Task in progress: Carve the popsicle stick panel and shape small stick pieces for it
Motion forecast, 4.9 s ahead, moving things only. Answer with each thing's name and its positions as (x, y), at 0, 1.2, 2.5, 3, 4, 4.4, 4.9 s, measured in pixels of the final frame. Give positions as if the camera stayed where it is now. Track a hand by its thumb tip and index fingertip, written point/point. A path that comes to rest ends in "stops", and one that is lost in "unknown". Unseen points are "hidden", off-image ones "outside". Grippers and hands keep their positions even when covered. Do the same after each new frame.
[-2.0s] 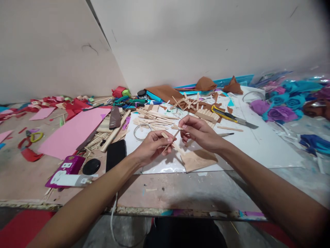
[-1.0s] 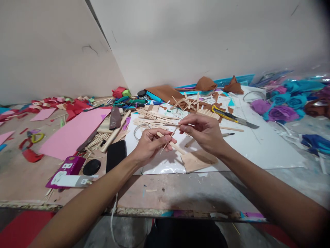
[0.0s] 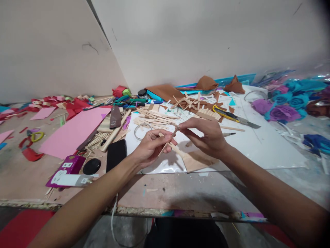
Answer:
crossed popsicle stick piece with thin axle: (170, 141) (173, 135) (173, 140) (174, 134) (175, 138) (175, 139) (171, 132)
left hand: (174, 136)/(172, 137) (173, 137)/(176, 134) (172, 137)/(169, 128) (173, 136)/(169, 129) (168, 145)/(176, 143) (169, 144)/(177, 143) (168, 136)/(171, 127)
right hand: (184, 132)/(179, 131) (180, 133)/(178, 131) (178, 140)/(171, 138) (181, 133)/(181, 131) (179, 139)/(179, 140) (175, 140)/(179, 142) (183, 141)/(179, 124)

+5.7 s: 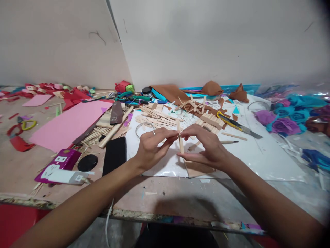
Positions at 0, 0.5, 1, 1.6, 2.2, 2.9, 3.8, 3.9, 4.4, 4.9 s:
crossed popsicle stick piece with thin axle: (180, 137) (180, 136) (183, 138) (186, 138) (188, 135) (186, 135) (186, 132) (186, 132) (181, 130) (182, 137)
left hand: (174, 138)/(181, 136) (174, 139)/(181, 132) (177, 146)/(183, 134) (185, 162)/(181, 133) (183, 156)/(187, 141) (177, 144)/(184, 144) (179, 142)/(181, 137) (181, 142)/(180, 134) (178, 135)/(176, 135) (179, 137)/(177, 140)
right hand: (180, 157)/(181, 136) (180, 156)/(181, 132) (186, 140)/(184, 139) (186, 140)/(184, 140) (188, 136)/(188, 139) (187, 138)/(187, 141) (187, 139)/(185, 139) (187, 139)/(186, 136) (185, 139)/(188, 132) (186, 140)/(184, 141)

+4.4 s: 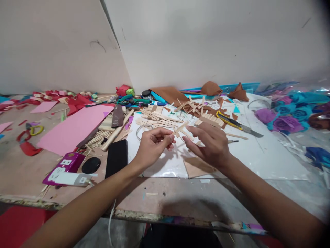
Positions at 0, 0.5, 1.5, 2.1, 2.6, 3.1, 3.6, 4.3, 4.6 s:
crossed popsicle stick piece with thin axle: (177, 132) (178, 138) (179, 131) (182, 126) (197, 123) stops
wooden-handled carving tool: (231, 141) (231, 141) (231, 141) (231, 141) (231, 141) (231, 141) (231, 141) (231, 141) (224, 140)
left hand: (176, 136)/(174, 137) (177, 138)/(175, 142) (173, 135)/(170, 127) (165, 126)/(164, 121) (164, 126)/(164, 120) (159, 132)/(162, 123) (159, 139)/(163, 139) (170, 137)/(171, 138) (184, 155)/(185, 152)
right hand: (183, 140)/(185, 133) (185, 141)/(182, 142) (187, 133)/(185, 133) (190, 126)/(191, 128) (205, 114)/(209, 104) (235, 105)/(239, 97) (185, 142)/(186, 138) (179, 141)/(179, 143) (204, 148)/(208, 153)

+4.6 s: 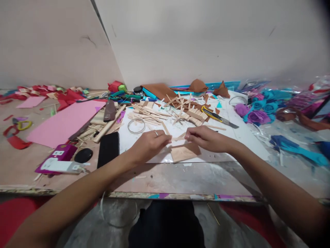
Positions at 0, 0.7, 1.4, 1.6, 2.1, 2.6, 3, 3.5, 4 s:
wooden-handled carving tool: (202, 131) (197, 129) (203, 127) (194, 126) (198, 124) (197, 127) (198, 126) (195, 133) (196, 133)
flat popsicle stick: (178, 145) (185, 150) (183, 150) (184, 154) (188, 151) (183, 153) (183, 153) (180, 154) (180, 154)
left hand: (168, 142)/(170, 140) (173, 156)/(178, 155) (171, 156)/(177, 156) (173, 155)/(176, 158) (180, 159)/(181, 154) (180, 171)/(189, 160) (179, 174)/(189, 160) stops
right hand: (186, 135)/(190, 141) (196, 130)/(198, 130) (217, 106)/(204, 134) (205, 106)/(198, 135) (205, 106)/(198, 133) (206, 112)/(197, 136) (211, 110)/(198, 136) (195, 131)/(199, 145) (193, 134)/(197, 144)

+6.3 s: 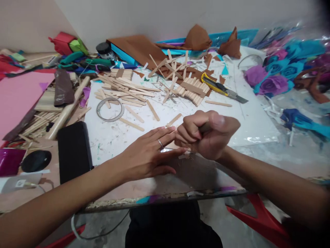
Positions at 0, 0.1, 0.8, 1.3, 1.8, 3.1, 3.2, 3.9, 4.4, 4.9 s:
wooden-handled carving tool: (204, 128) (201, 132) (208, 130) (209, 124) (207, 124) (205, 134) (215, 130) (202, 128) (203, 129) (212, 126)
right hand: (214, 110)/(205, 139) (218, 115)/(203, 142) (230, 101)/(211, 141) (203, 101)/(213, 135) (217, 97)/(212, 133) (216, 109)/(208, 140) (272, 105)/(230, 141) (201, 110)/(209, 141) (202, 112)/(205, 141) (228, 105)/(215, 137)

